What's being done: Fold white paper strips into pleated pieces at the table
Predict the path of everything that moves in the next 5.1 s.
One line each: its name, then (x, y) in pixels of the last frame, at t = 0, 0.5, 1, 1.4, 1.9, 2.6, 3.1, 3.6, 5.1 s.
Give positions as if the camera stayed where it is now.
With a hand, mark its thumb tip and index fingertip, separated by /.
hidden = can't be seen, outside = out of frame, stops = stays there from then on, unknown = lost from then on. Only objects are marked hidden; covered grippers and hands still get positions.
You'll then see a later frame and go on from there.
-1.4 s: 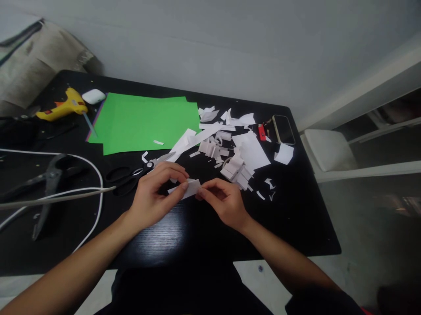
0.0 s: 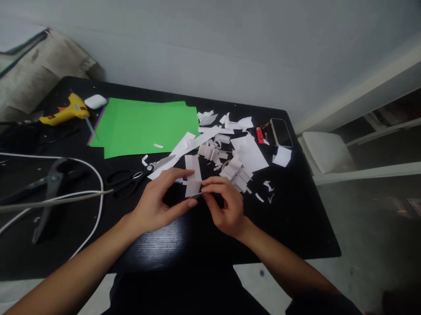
folded white paper strip: (193, 184) (195, 184) (195, 184) (196, 191) (195, 201) (193, 201) (196, 195) (194, 200) (197, 189)
left hand: (194, 199)/(193, 174) (193, 193)/(195, 181) (193, 192)/(196, 189) (191, 186)/(189, 190) (193, 184)/(189, 194) (195, 184)/(193, 187) (193, 181)/(194, 186) (194, 187)/(192, 187) (191, 185)/(194, 185)
right hand: (208, 194)/(202, 193) (197, 195)/(203, 182) (201, 190)/(200, 190) (200, 190)/(200, 189) (203, 192)/(197, 183) (201, 201)/(196, 186) (198, 190)/(197, 188) (200, 190)/(200, 183) (200, 192)/(200, 190)

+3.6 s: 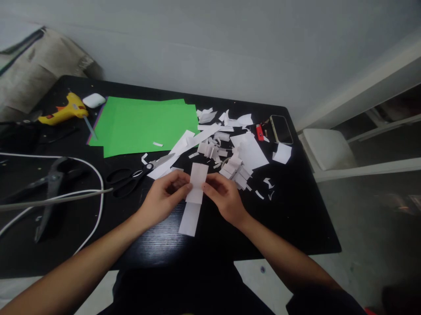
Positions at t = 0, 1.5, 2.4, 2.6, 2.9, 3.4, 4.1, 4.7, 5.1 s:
folded white paper strip: (194, 198) (197, 187) (198, 184) (200, 188) (204, 189) (198, 190) (196, 190) (203, 187) (200, 189)
left hand: (193, 184)/(191, 185) (191, 182)/(193, 182) (191, 185)/(194, 181) (192, 186)/(194, 179) (194, 183)/(190, 183) (196, 186)/(193, 190) (189, 178)/(188, 174) (189, 180)/(194, 173) (188, 178)/(186, 162)
right hand: (200, 187)/(200, 180) (200, 190)/(200, 187) (201, 186)/(203, 182) (197, 190)/(199, 184) (196, 193)/(201, 187) (197, 193)/(199, 185) (197, 191)/(196, 188) (203, 184)/(202, 181) (200, 189)/(202, 184)

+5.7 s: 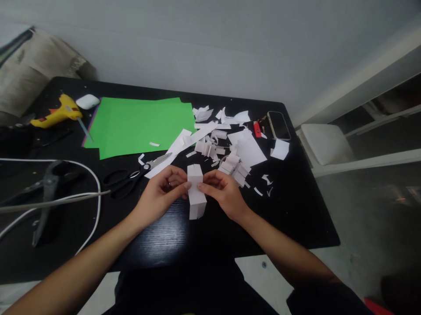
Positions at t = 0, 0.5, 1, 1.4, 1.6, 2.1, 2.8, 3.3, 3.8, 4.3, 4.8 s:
folded white paper strip: (196, 191) (195, 190) (195, 190) (208, 180) (209, 179) (202, 175) (194, 181) (198, 182) (197, 179) (198, 180) (202, 177)
left hand: (191, 184)/(186, 180) (191, 182)/(188, 183) (191, 182)/(188, 183) (182, 176)/(180, 189) (154, 162)/(154, 176) (169, 169)/(170, 168) (186, 188)/(184, 176) (189, 196)/(193, 189) (188, 189)/(190, 184) (191, 192)/(190, 180) (191, 188)/(189, 179)
right hand: (195, 188)/(202, 182) (200, 181)/(202, 180) (199, 183)/(202, 181) (211, 176)/(213, 172) (212, 175)/(215, 171) (206, 180)/(208, 175) (197, 185)/(200, 176) (203, 177)/(206, 174) (198, 185)/(200, 173) (201, 181)/(204, 172) (203, 177)/(206, 171)

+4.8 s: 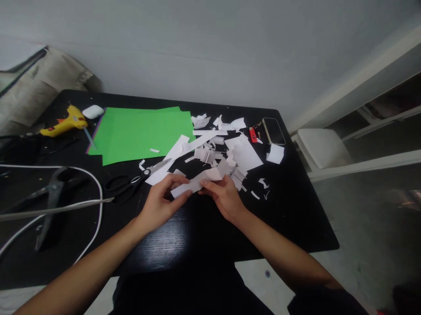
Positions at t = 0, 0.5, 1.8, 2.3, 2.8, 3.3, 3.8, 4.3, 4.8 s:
folded white paper strip: (199, 181) (200, 180) (202, 183) (201, 187) (201, 188) (203, 187) (205, 185) (205, 187) (204, 189)
left hand: (189, 192)/(187, 184) (189, 188)/(187, 178) (184, 193)/(193, 186) (186, 193)/(190, 192) (187, 192)/(188, 189) (190, 190)/(189, 187) (185, 188)/(186, 183) (188, 188)/(188, 182) (184, 186)/(183, 182)
right hand: (200, 181)/(203, 175) (203, 177)/(203, 176) (202, 178)/(204, 177) (198, 184)/(202, 180) (196, 186)/(200, 182) (196, 188)/(200, 182) (195, 186)/(200, 181) (194, 188)/(201, 181) (192, 196)/(197, 183)

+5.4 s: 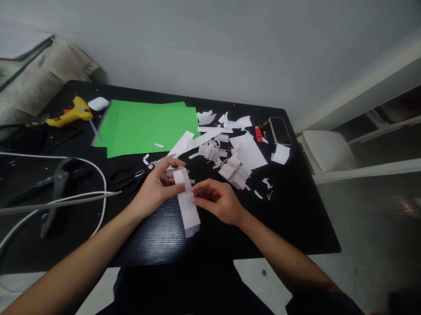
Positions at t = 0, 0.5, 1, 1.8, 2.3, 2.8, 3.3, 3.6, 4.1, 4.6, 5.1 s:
folded white paper strip: (187, 203) (194, 197) (196, 198) (202, 189) (202, 189) (201, 189) (200, 190) (199, 193) (195, 200) (196, 205) (191, 202)
left hand: (189, 186)/(184, 165) (186, 180)/(191, 178) (184, 184)/(192, 185) (188, 178)/(188, 174) (188, 185)/(187, 179) (188, 189)/(188, 178) (188, 188)/(185, 179) (192, 186)/(184, 169) (195, 185)/(191, 187) (192, 186)/(195, 186) (195, 189)/(192, 181)
right hand: (192, 203)/(191, 193) (195, 191)/(194, 186) (196, 191)/(194, 185) (203, 186)/(201, 180) (202, 187)/(198, 180) (200, 188)/(196, 180) (199, 189)/(195, 183) (197, 188)/(200, 183) (196, 188)/(201, 184) (200, 187)/(199, 184) (197, 187)/(199, 180)

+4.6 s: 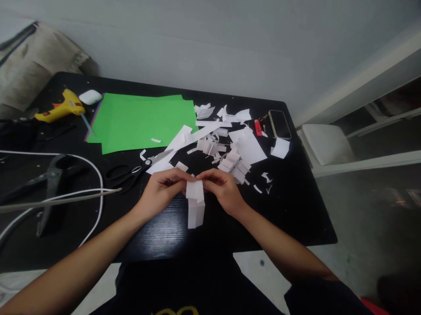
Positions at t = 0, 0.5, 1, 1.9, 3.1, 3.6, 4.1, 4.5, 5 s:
folded white paper strip: (195, 200) (190, 197) (189, 200) (195, 184) (186, 195) (184, 193) (196, 190) (196, 194) (199, 192)
left hand: (191, 181)/(194, 182) (193, 184)/(191, 176) (197, 188)/(195, 187) (191, 181)/(192, 179) (192, 180)/(190, 185) (188, 170)/(189, 174) (193, 180)/(192, 176) (189, 180)/(188, 159) (187, 176)/(187, 161)
right hand: (199, 182)/(198, 179) (196, 183)/(198, 176) (198, 180)/(198, 180) (202, 174)/(203, 176) (194, 184)/(197, 188) (194, 191)/(191, 179) (199, 176)/(199, 176) (195, 181)/(197, 175) (192, 191)/(196, 177)

